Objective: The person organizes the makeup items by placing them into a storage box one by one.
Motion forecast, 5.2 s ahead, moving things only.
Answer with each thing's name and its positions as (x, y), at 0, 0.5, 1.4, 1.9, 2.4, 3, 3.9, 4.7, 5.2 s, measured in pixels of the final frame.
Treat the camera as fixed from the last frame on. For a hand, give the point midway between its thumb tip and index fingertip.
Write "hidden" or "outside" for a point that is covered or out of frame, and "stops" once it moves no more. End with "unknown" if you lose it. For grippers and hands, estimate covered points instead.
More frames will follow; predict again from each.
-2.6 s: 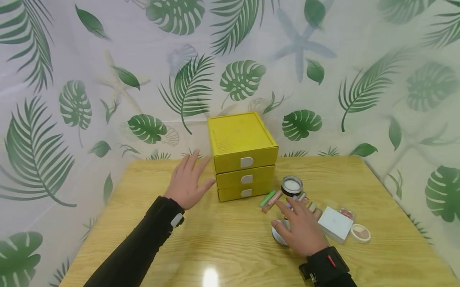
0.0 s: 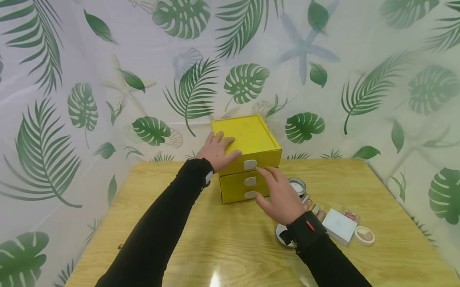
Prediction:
right hand: (262, 178) (256, 169) (252, 165) (251, 164) (251, 165) (256, 171) (257, 175) (258, 177) (259, 179)

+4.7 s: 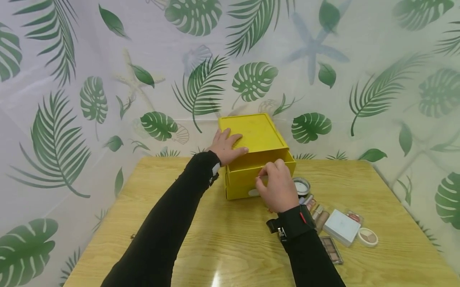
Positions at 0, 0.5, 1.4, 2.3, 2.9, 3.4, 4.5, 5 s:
yellow drawer with white pull tab: (259, 164) (259, 165) (261, 168) (261, 170) (263, 173) stops
right hand: (264, 175) (264, 177) (266, 181) (267, 185) (269, 188) (270, 192) (276, 191) (290, 207)

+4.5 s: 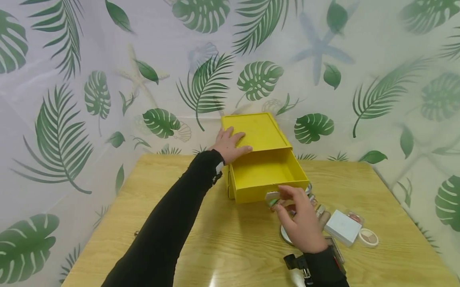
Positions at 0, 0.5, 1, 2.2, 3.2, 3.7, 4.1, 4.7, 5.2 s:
round white compact: (287, 232) (287, 232) (287, 232) (288, 228) (287, 225) (283, 221) (278, 209) (260, 195) (256, 181)
right hand: (280, 191) (293, 207) (290, 217) (285, 222) (283, 218) (279, 215) (275, 207) (258, 194) (256, 179)

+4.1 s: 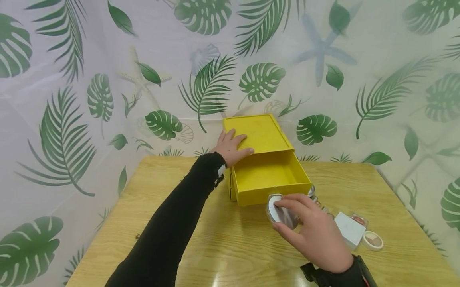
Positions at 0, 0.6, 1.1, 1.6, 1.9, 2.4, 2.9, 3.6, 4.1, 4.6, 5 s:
round white compact: (280, 211) (262, 197) (259, 183) (253, 180) (250, 182) (247, 181) (245, 179) (242, 176) (243, 180) (245, 176) (245, 176)
right hand: (277, 210) (261, 196) (258, 181) (254, 177) (251, 179) (248, 178) (247, 175) (245, 170) (248, 174) (247, 166) (255, 166)

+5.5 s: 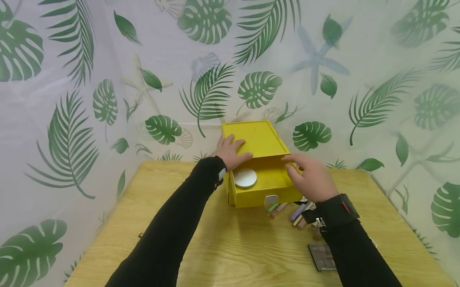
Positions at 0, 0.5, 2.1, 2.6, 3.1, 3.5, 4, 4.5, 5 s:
black powder jar with clear lid: hidden (306, 196) hidden hidden hidden hidden (309, 183) (308, 169) (301, 159)
right hand: (287, 160) (305, 165) unknown

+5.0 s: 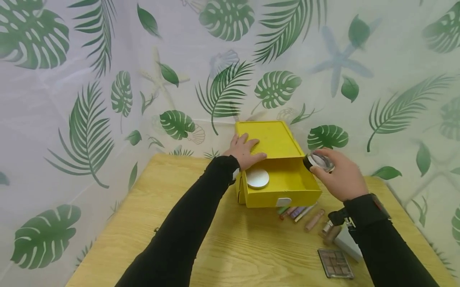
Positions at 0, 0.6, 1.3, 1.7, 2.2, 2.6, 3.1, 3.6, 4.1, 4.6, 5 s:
black powder jar with clear lid: (318, 163) (294, 169) (282, 178) (280, 175) (274, 169) stops
right hand: (312, 158) (292, 167) (282, 171) (280, 169) (277, 169) (277, 167) (295, 168) (331, 185) (341, 220) (342, 231) (340, 231)

